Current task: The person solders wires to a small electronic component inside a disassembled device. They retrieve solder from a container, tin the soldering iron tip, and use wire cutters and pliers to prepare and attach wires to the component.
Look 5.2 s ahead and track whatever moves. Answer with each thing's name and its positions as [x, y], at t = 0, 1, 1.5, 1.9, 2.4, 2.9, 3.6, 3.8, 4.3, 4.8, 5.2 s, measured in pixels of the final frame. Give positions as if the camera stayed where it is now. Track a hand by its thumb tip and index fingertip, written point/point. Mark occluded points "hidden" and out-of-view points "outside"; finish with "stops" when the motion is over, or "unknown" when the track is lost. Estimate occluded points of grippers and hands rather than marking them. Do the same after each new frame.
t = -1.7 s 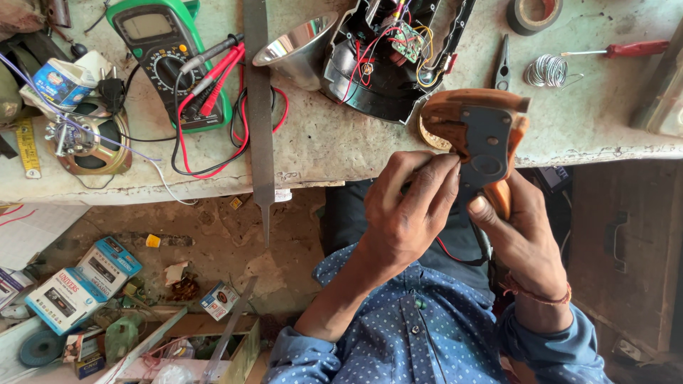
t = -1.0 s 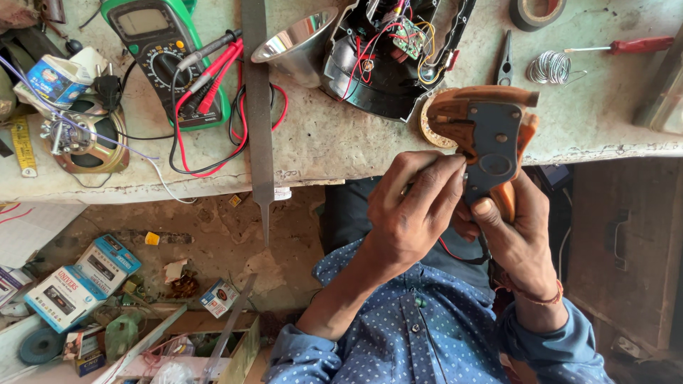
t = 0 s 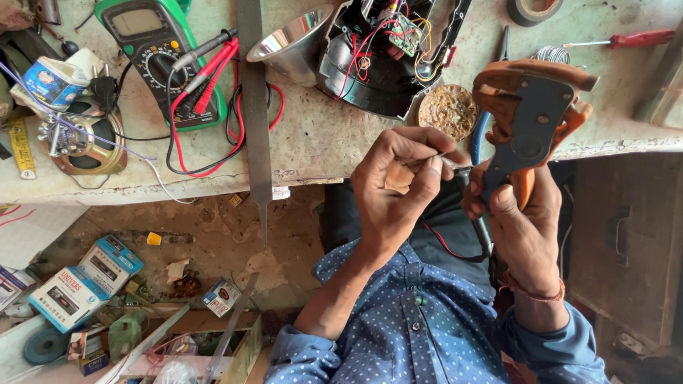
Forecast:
orange and blue wire stripper: [528, 130] [488, 152] [484, 155] [482, 153] [482, 154] [613, 77] [601, 49] [601, 56] stops
short black wire: [440, 155] [452, 150] [448, 153] [435, 123] [436, 135] [410, 128] hidden hidden hidden hidden [437, 141]
left hand: [440, 157]/[432, 158] [440, 155]/[441, 147] [449, 162]/[441, 147] [452, 163]/[443, 150] [455, 166]/[451, 150] [403, 134]/[407, 124] [420, 134]/[423, 124] [433, 139]/[438, 126] [433, 143]/[440, 126] [438, 135]/[440, 126] [432, 135]/[435, 132]
right hand: [507, 188]/[496, 158] [500, 212]/[456, 171] [501, 216]/[456, 180] [505, 216]/[453, 186] [525, 194]/[460, 198] [570, 122]/[605, 96] [563, 96]/[621, 52] [561, 105]/[623, 60] [551, 111]/[613, 64] [551, 113]/[614, 65] [554, 119]/[612, 90]

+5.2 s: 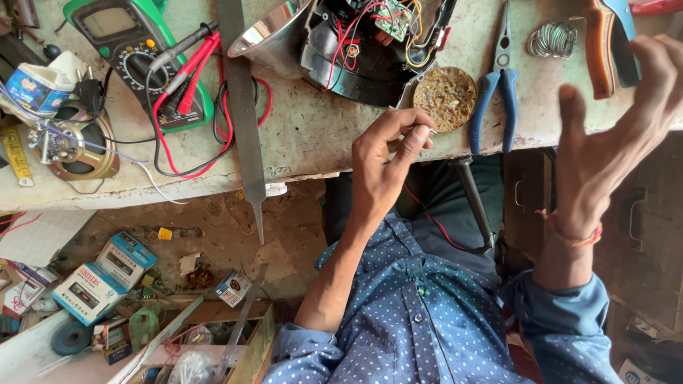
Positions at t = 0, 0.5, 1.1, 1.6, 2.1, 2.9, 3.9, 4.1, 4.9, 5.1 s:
short black wire: [431, 131] [414, 126] hidden hidden hidden hidden hidden hidden hidden hidden
soldering iron: [475, 201] [475, 201] [475, 201] [475, 201] [475, 201] [475, 201] [473, 203] [474, 203] [558, 250] [634, 203]
left hand: [425, 125]/[429, 122] [408, 124]/[416, 120] [426, 135]/[431, 119] [421, 141]/[433, 113] [425, 139]/[435, 119] [395, 119]/[397, 105] [355, 76]/[350, 60] [353, 76]/[348, 61] [353, 70]/[347, 58] [352, 70]/[347, 57]
right hand: [560, 101]/[623, 67] [489, 137]/[517, 118] [485, 140]/[508, 122] [485, 137]/[506, 119] [484, 139]/[507, 121] [504, 164]/[520, 156] [458, 187]/[475, 167] [454, 184]/[473, 165] [561, 258]/[578, 239] [622, 215]/[626, 194]

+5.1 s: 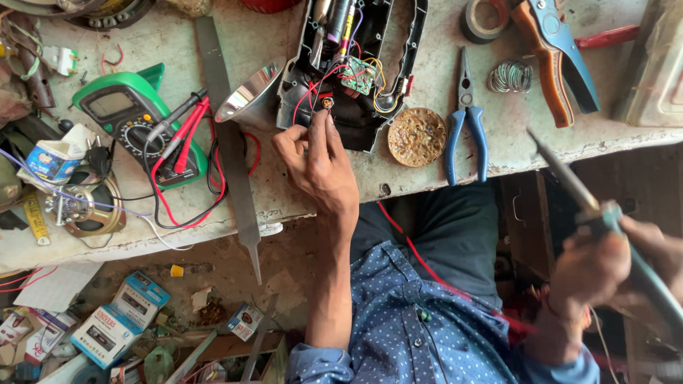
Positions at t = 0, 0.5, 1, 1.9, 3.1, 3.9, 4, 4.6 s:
soldering iron: [606, 224] [605, 184] [617, 167] [605, 162] [607, 179] [575, 178] [575, 178] [609, 184]
right hand: [599, 236]/[603, 213] [617, 200]/[626, 190] [644, 175]/[621, 179] [640, 168]/[618, 175] [617, 193]/[623, 179] [566, 196]/[587, 182] [565, 196]/[585, 182] [639, 204]/[622, 186]

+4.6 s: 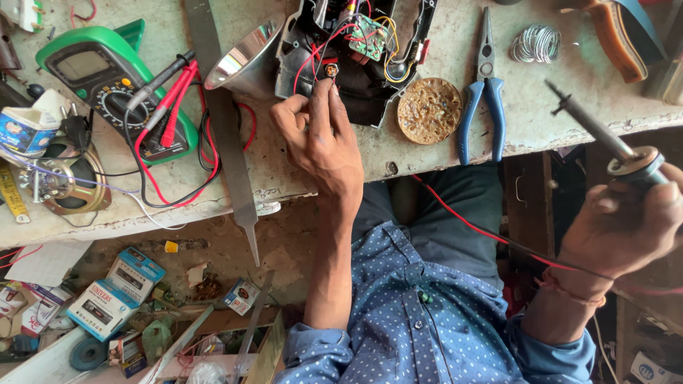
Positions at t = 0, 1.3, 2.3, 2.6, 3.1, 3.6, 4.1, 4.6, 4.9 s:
short black wire: [332, 81] [314, 72] [320, 86] [317, 88] [316, 85] [312, 79] [313, 73] [310, 73] hidden
soldering iron: [635, 166] [486, 115] [504, 123] [498, 125] [501, 125] [492, 124] [476, 118] [457, 113] [454, 111]
left hand: [335, 90]/[327, 79] [331, 88]/[323, 78] [336, 104]/[334, 93] [332, 107]/[329, 96] [338, 98]/[333, 89] [332, 94]/[326, 82] [333, 86]/[325, 71] stops
right hand: [665, 188]/[646, 168] [502, 114]/[491, 112] [525, 126]/[510, 123] [519, 128]/[505, 125] [524, 130]/[510, 126] [512, 126]/[500, 125] [489, 118]/[479, 114] [465, 116]/[464, 105] [456, 112]/[458, 101]

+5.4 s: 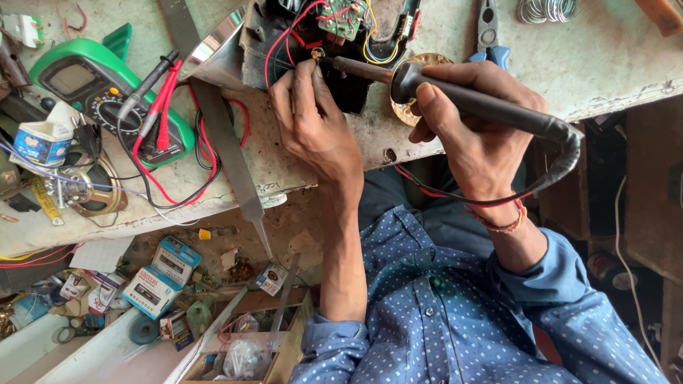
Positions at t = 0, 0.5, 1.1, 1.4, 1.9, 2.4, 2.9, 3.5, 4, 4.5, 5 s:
soldering iron: [429, 89] [427, 87] [425, 85] [424, 86] [421, 83] [433, 80] [465, 106] [473, 115] [481, 122] [487, 128] [503, 142]
left hand: [316, 76]/[306, 59] [317, 74]/[307, 60] [317, 74]/[307, 59] [316, 74]/[307, 59] [316, 75]/[306, 60] [317, 74]/[307, 60] [316, 72]/[309, 60] [317, 73]/[308, 61] [315, 76]/[308, 66] [316, 77]/[309, 65] [318, 86]/[307, 73]
right hand: [424, 88]/[427, 75] [421, 86]/[423, 75] [420, 86]/[423, 79] [420, 86]/[425, 79] [415, 88]/[419, 66] [427, 82]/[432, 65] [462, 105]/[468, 86] [475, 115]/[481, 98] [485, 122]/[491, 105] [489, 131]/[494, 113] [506, 145]/[510, 130]

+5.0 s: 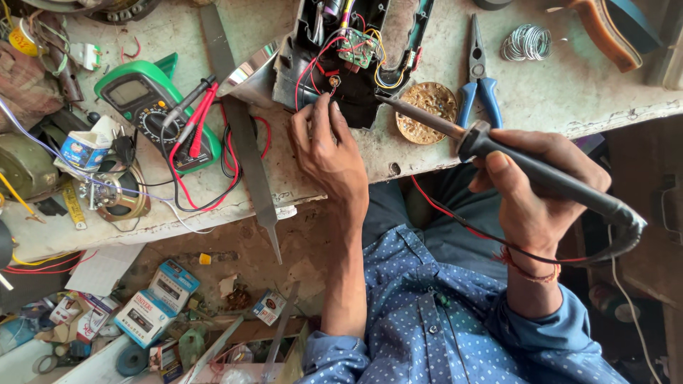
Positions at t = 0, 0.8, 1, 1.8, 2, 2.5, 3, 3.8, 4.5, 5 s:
soldering iron: [493, 149] [547, 180] [548, 181] [546, 179] [545, 178] [549, 180] [549, 183] stops
left hand: [335, 106]/[326, 95] [337, 108]/[329, 94] [339, 107]/[329, 94] [343, 115]/[338, 97] [345, 119]/[340, 98] [329, 107]/[335, 83] [338, 95]/[337, 82] [341, 88]/[337, 81] [334, 100]/[337, 78] [322, 125]/[318, 108]
right hand: [495, 151]/[499, 140] [563, 193]/[559, 177] [564, 194]/[560, 179] [563, 192]/[560, 178] [563, 192]/[559, 178] [568, 197]/[564, 182] [569, 200]/[565, 185] [570, 198]/[569, 183] [572, 200]/[571, 186] [570, 205]/[579, 188]

